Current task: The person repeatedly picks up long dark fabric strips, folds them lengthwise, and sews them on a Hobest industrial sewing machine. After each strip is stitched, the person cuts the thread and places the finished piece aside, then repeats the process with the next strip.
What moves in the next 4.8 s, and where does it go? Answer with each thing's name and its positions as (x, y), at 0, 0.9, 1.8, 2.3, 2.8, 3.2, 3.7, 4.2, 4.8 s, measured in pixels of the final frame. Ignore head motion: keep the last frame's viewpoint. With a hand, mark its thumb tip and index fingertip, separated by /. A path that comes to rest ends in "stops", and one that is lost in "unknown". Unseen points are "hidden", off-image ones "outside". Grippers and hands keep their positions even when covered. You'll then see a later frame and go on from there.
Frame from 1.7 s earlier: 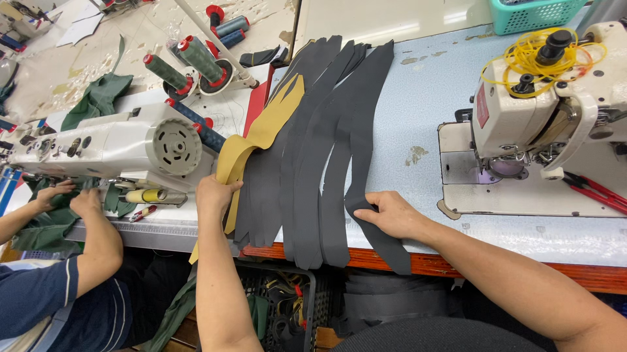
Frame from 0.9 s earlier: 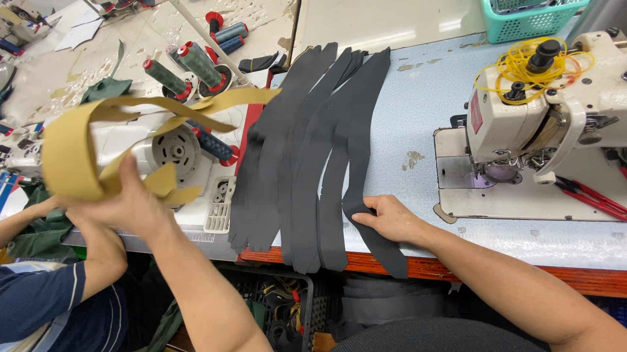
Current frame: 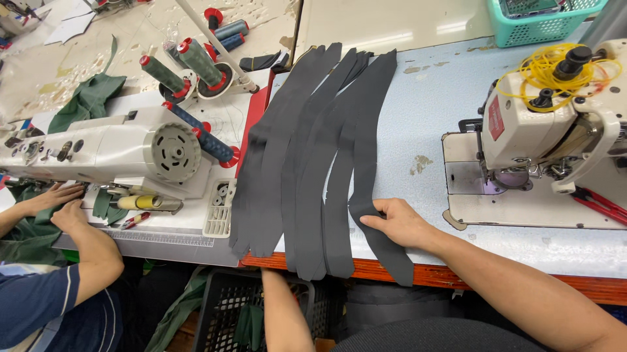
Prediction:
narrow dark gray fabric strip: (364, 174) (371, 174) (401, 184) (425, 255) (452, 258) (470, 255) (477, 260) (468, 291) (460, 286)
wide dark gray fabric strip: (266, 156) (268, 147) (370, 204) (406, 241) (435, 248) (450, 247) (441, 225) (442, 272) (433, 269)
left hand: (269, 230)/(262, 224) (266, 220)/(263, 222) (382, 265)/(376, 234) (405, 168)/(381, 135) (425, 204)/(425, 144) (412, 180)/(412, 177) (463, 208)/(464, 199) (464, 241)/(469, 238) (445, 227)/(436, 231)
right hand: (365, 218)/(365, 221) (369, 222)/(361, 218) (409, 255)/(401, 256) (478, 347)/outside outside outside (482, 279)/(484, 244) (451, 273)/(448, 282) (449, 266)/(441, 262)

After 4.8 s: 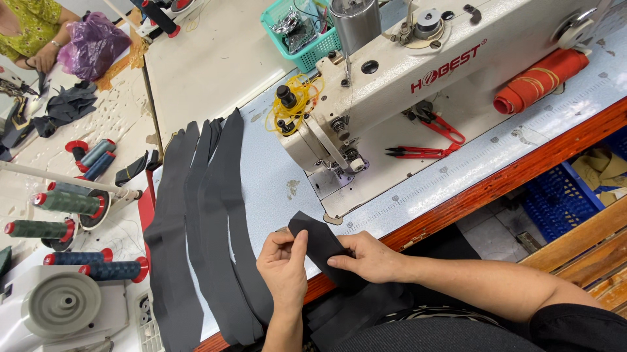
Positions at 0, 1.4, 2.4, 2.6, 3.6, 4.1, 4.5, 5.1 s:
narrow dark gray fabric strip: (341, 272) (345, 266) (335, 254) (338, 254) (375, 237) (379, 234) (386, 238) (385, 233)
wide dark gray fabric strip: (335, 266) (343, 264) (333, 251) (335, 251) (375, 237) (379, 234) (386, 238) (385, 233)
left hand: (303, 234)/(298, 242) (300, 224)/(290, 226) (307, 211)/(296, 199) (305, 206)/(297, 202) (321, 179)/(322, 178) (323, 180)/(318, 178) (376, 221)/(370, 209) (366, 214)/(366, 209)
right hand: (328, 261)/(325, 260) (324, 234)/(339, 240) (342, 283)/(330, 287) (343, 280)/(331, 285) (407, 300)/(392, 303) (413, 297)/(397, 299) (430, 297)/(421, 308) (414, 292)/(405, 297)

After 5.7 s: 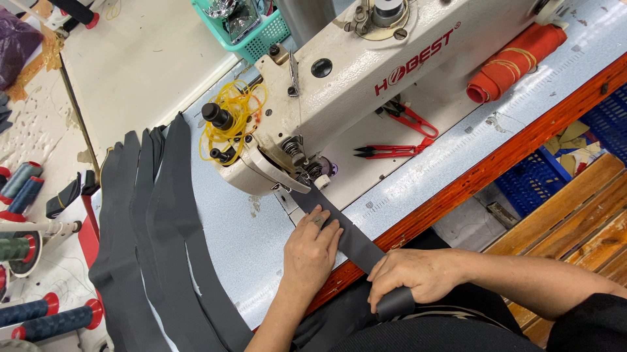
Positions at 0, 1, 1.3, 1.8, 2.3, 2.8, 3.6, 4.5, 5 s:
narrow dark gray fabric strip: (351, 240) (338, 222) (331, 213) (328, 213) (328, 211) (320, 200) (310, 195) (290, 196) (289, 195)
wide dark gray fabric strip: (351, 240) (338, 222) (331, 213) (328, 213) (328, 211) (320, 200) (310, 195) (290, 196) (289, 195)
left hand: (340, 229)/(336, 222) (334, 220)/(333, 213) (333, 220)/(331, 211) (320, 208)/(320, 200) (330, 216)/(327, 208) (326, 216)/(323, 211) (331, 223)/(327, 216) (271, 181)/(256, 170) (271, 164)/(257, 170)
right hand: (383, 317)/(371, 313) (353, 263)/(339, 280) (359, 246)/(327, 266) (366, 230)/(342, 232) (359, 251)/(351, 241) (342, 229)/(338, 230) (341, 211)/(330, 212) (340, 202)/(326, 200) (336, 203)/(327, 201)

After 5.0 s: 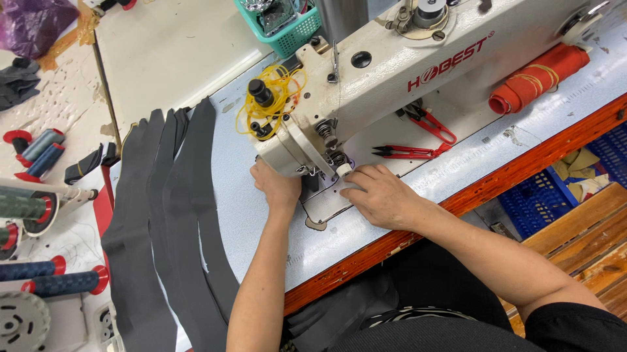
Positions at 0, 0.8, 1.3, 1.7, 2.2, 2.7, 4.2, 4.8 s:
narrow dark gray fabric strip: (310, 184) (281, 274) outside (305, 351) (305, 351) (305, 351) hidden hidden
wide dark gray fabric strip: (310, 184) (281, 274) outside (305, 351) (305, 351) (305, 351) hidden hidden
narrow dark gray fabric strip: hidden (206, 236) (206, 236) (206, 232) (216, 233) (216, 232) (238, 228) (295, 227)
wide dark gray fabric strip: hidden (119, 259) (119, 259) (119, 259) (119, 259) (121, 263) (263, 282) (290, 235)
left hand: (292, 155)/(276, 160) outside outside (239, 313)/(237, 315) (265, 312)/(262, 313) (165, 329)/(160, 333) (221, 264)/(212, 235) (232, 158)/(222, 149)
right hand: (353, 197)/(345, 195) (295, 242)/(300, 236) (344, 312)/(349, 307) (345, 323)/(352, 309) (231, 273)/(244, 291) (233, 299)/(225, 286) (351, 329)/(322, 320) (359, 302)/(338, 291)

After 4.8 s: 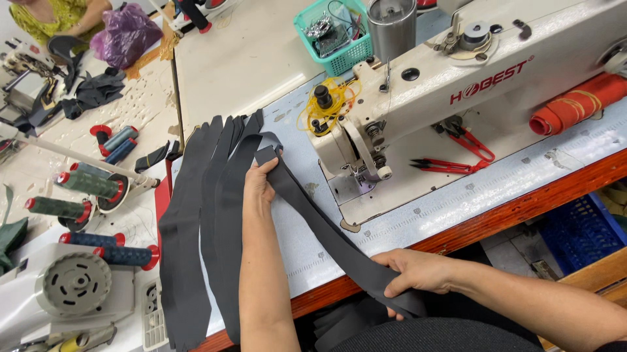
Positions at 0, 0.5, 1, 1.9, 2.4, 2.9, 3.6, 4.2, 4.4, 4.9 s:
narrow dark gray fabric strip: (328, 227) (327, 214) (336, 226) (362, 275) (355, 288) (355, 287) (354, 285) (352, 282) (355, 283) (358, 280)
wide dark gray fabric strip: (323, 233) (325, 216) (331, 235) (356, 272) (351, 288) (353, 287) (355, 285) (353, 283) (356, 283) (358, 280)
left hand: (279, 159)/(271, 151) (285, 134)/(276, 127) (300, 157)/(286, 158) (339, 238)/(316, 209) (318, 242)/(292, 217) (320, 242)/(311, 227) (317, 240)/(308, 246) (326, 243)/(316, 237) (317, 237)/(317, 245) (311, 237)/(302, 239)
right hand: (385, 297)/(366, 286) (389, 298)/(370, 282) (397, 307)/(379, 299) (347, 263)/(342, 228) (337, 274)/(331, 266) (339, 261)/(337, 268) (341, 260)/(336, 270) (340, 261)/(334, 268) (342, 258)/(336, 267) (355, 245)/(345, 231)

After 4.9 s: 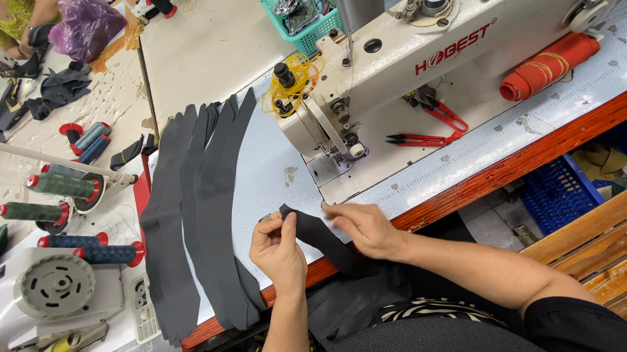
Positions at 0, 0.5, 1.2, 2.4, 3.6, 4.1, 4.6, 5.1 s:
narrow dark gray fabric strip: (341, 256) (330, 242) (358, 226) (370, 217) (375, 213) (376, 208) (374, 202) (370, 194)
wide dark gray fabric strip: (341, 256) (330, 242) (358, 226) (370, 217) (375, 213) (376, 208) (374, 202) (370, 194)
left hand: (290, 218)/(281, 221) (302, 198)/(287, 182) (324, 173)/(316, 168) (319, 160)/(317, 162) (364, 198)/(362, 188) stops
right hand: (334, 221)/(324, 209) (345, 271)/(318, 277) (386, 273)/(356, 277) (401, 260)/(373, 271) (398, 264)/(387, 269) (394, 252)/(383, 260) (410, 239)/(378, 251) (377, 234)/(373, 239)

